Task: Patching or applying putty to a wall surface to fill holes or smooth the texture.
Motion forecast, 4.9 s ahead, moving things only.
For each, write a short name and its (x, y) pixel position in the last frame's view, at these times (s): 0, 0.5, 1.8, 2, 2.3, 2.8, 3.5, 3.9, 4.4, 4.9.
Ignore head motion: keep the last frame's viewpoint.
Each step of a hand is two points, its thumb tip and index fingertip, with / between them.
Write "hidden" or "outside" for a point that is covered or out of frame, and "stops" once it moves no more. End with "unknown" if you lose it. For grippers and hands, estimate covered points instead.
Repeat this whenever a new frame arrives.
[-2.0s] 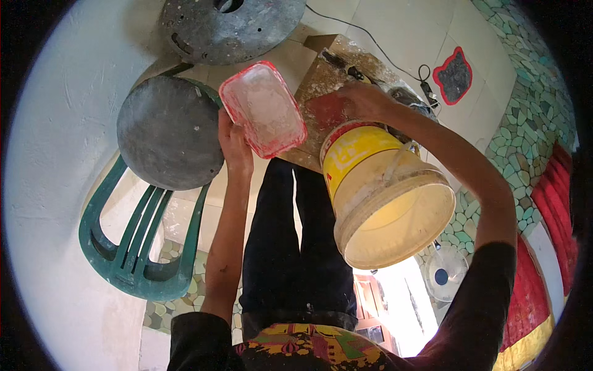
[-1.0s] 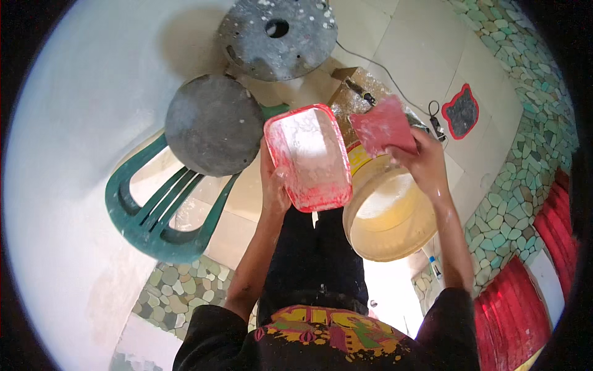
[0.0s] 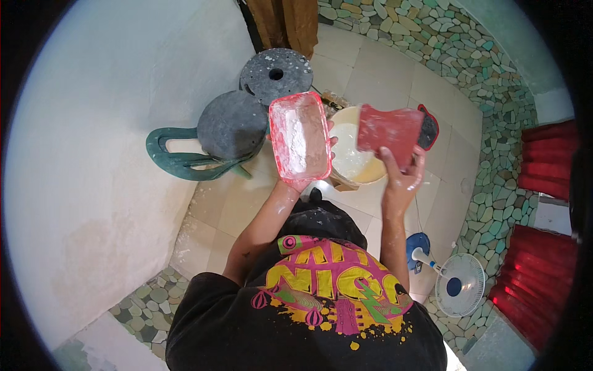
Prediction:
red rectangular putty tub: (300, 137) (279, 153) (262, 150) (269, 152) (274, 146) (276, 148) (324, 148) (361, 140) (378, 137) (383, 133)
flat red plastic scraper: (389, 134) (396, 167) (370, 143) (371, 139) (324, 124) (313, 117) (369, 136) (393, 127) (412, 128) (412, 123)
left hand: (266, 132)/(317, 115) (242, 147)/(279, 131) (227, 138)/(267, 125) (230, 138)/(270, 127) (238, 136)/(279, 128) (240, 138)/(282, 132) (293, 124)/(328, 131) (334, 117)/(357, 125) (358, 115)/(374, 121) (362, 111)/(382, 117)
right hand: (386, 149)/(398, 143) (409, 173)/(416, 164) (380, 156)/(391, 148) (386, 148)/(392, 142) (341, 135)/(348, 124) (331, 129)/(345, 111) (378, 151)/(383, 148) (388, 141)/(396, 129) (409, 140)/(414, 129) (411, 134)/(412, 121)

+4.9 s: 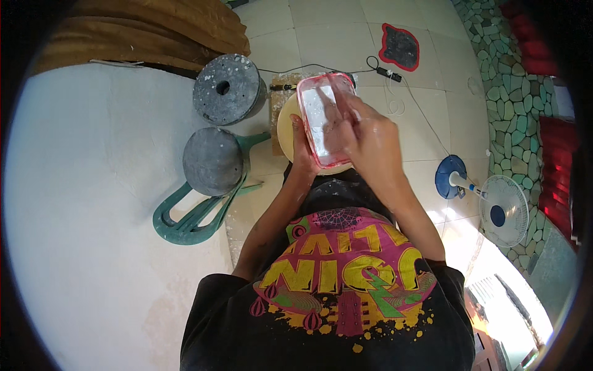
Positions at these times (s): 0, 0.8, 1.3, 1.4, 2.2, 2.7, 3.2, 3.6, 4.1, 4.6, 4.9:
red rectangular putty tub: (328, 120) (333, 127) (333, 123) (335, 123) (338, 124) (344, 126) (349, 130) (343, 127) (343, 118) (335, 120) (335, 120)
flat red plastic scraper: (341, 109) (335, 118) (332, 115) (331, 119) (326, 125) (334, 125) (340, 117) (330, 125) (337, 128) (347, 111) (344, 112)
left hand: (287, 115)/(321, 98) (293, 120)/(323, 103) (290, 118)/(325, 98) (293, 119)/(326, 101) (294, 115)/(330, 104) (303, 117)/(331, 104) (308, 119)/(336, 108) (300, 114)/(333, 106) (301, 110)/(334, 100) (297, 116)/(329, 94) (296, 117)/(326, 97)
right hand: (348, 122)/(344, 100) (336, 131)/(342, 131) (337, 129)/(342, 123) (338, 130)/(343, 126) (334, 133)/(340, 128) (342, 130)/(345, 122) (345, 120)/(351, 121) (332, 131)/(336, 122) (344, 135)/(346, 124) (343, 128)/(351, 126) (343, 124)/(348, 119)

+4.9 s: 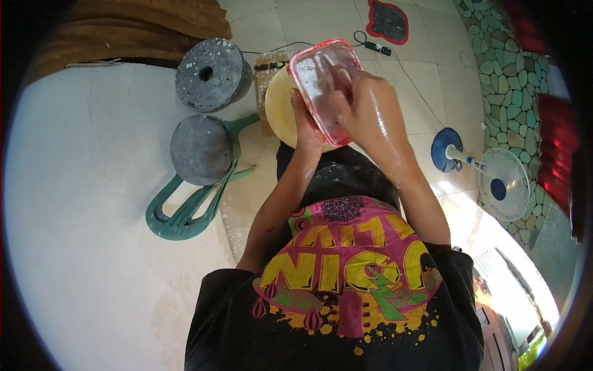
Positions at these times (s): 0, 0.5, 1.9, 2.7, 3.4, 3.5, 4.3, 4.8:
red rectangular putty tub: (328, 92) (326, 93) (328, 90) (328, 86) (338, 92) (340, 92) (336, 101) (338, 100)
flat red plastic scraper: (338, 82) (337, 81) (334, 80) (336, 80) (344, 87) (341, 83) (327, 96) (331, 92)
left hand: (286, 92)/(317, 68) (285, 90)/(314, 70) (283, 85)/(315, 67) (281, 83)/(314, 65) (293, 84)/(324, 67) (292, 84)/(322, 68) (291, 95)/(321, 78) (294, 96)/(322, 79)
right hand: (338, 94)/(344, 89) (334, 89)/(341, 82) (331, 93)/(337, 85) (332, 87)/(347, 86) (339, 95)/(349, 95) (344, 93)/(354, 94) (330, 105)/(345, 103) (336, 96)/(345, 93)

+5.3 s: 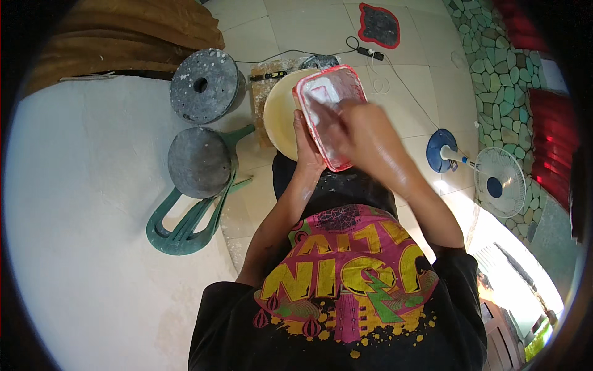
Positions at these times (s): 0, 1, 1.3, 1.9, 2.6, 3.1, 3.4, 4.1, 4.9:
flat red plastic scraper: (327, 118) (344, 105) (343, 102) (336, 100) (345, 101) (336, 108) (331, 114) (327, 120) (326, 110)
left hand: (289, 111)/(314, 95) (302, 98)/(318, 83) (300, 96)/(321, 85) (294, 99)/(322, 83) (300, 101)/(323, 89) (291, 105)/(320, 90) (293, 102)/(318, 89) (292, 108)/(314, 93) (286, 113)/(313, 97)
right hand: (334, 125)/(343, 127) (349, 112)/(359, 112) (343, 112)/(354, 111) (343, 112)/(352, 113) (343, 113)/(351, 114) (342, 119)/(353, 120) (333, 124)/(345, 121) (334, 123)/(342, 118) (336, 117)/(343, 119)

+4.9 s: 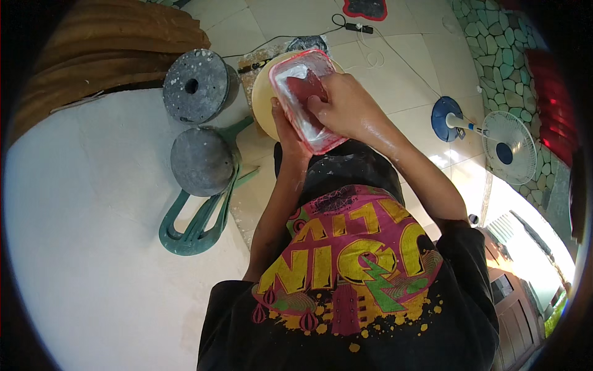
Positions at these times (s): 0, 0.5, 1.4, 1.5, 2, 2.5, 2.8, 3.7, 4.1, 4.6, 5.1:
red rectangular putty tub: (309, 101) (315, 100) (314, 100) (313, 99) (310, 96) (318, 94) (320, 94) (324, 97) (333, 94) (330, 91) (322, 94)
flat red plastic scraper: (307, 91) (314, 96) (301, 103) (318, 87) (307, 85) (322, 84) (314, 89) (323, 95) (334, 80) (320, 96) (331, 73)
left hand: (269, 101)/(295, 79) (271, 100)/(295, 80) (273, 101)/(295, 80) (274, 100)/(295, 79) (266, 98)/(291, 74) (275, 92)/(300, 78) (275, 91)/(302, 76) (275, 90)/(301, 75) (284, 85)/(314, 69) (280, 86)/(311, 68) (275, 86)/(303, 65)
right hand: (318, 96)/(327, 97) (316, 105)/(319, 102) (313, 106)/(318, 102) (317, 102)/(323, 100) (310, 100)/(324, 102) (326, 102)/(332, 96) (322, 102)/(333, 103) (339, 100)/(351, 98) (336, 90)/(349, 90) (328, 100)/(335, 99) (335, 90)/(337, 88)

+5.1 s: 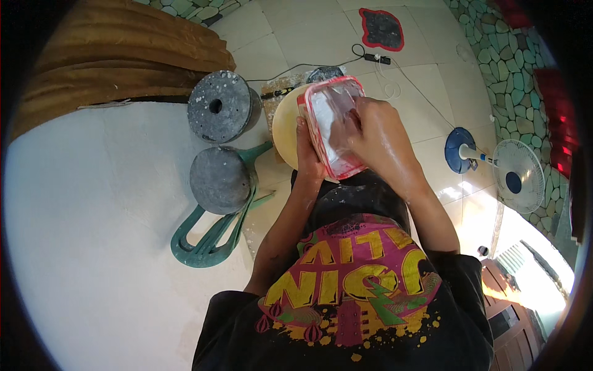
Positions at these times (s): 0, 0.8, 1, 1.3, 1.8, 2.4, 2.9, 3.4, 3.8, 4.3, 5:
red rectangular putty tub: (336, 127) (325, 132) (331, 131) (333, 131) (333, 132) (336, 129) (335, 130) (330, 133) (329, 130) (332, 134) (333, 136)
flat red plastic scraper: (344, 109) (315, 128) (323, 124) (337, 122) (344, 122) (338, 129) (342, 121) (339, 125) (357, 127) (349, 124) (346, 129)
left hand: (294, 118)/(320, 99) (292, 130)/(313, 114) (291, 130)/(314, 112) (292, 128)/(316, 110) (294, 130)/(317, 110) (297, 125)/(318, 111) (292, 125)/(317, 109) (289, 128)/(313, 108) (289, 131)/(307, 113) (292, 135)/(312, 115) (291, 134)/(313, 114)
right hand: (346, 125)/(348, 124) (320, 140)/(323, 133) (327, 139)/(330, 131) (340, 138)/(344, 129) (342, 135)/(346, 130) (348, 132)/(353, 130) (347, 132)/(354, 136) (344, 133)/(354, 133) (357, 133)/(364, 135) (353, 134)/(356, 136) (349, 139)/(354, 143)

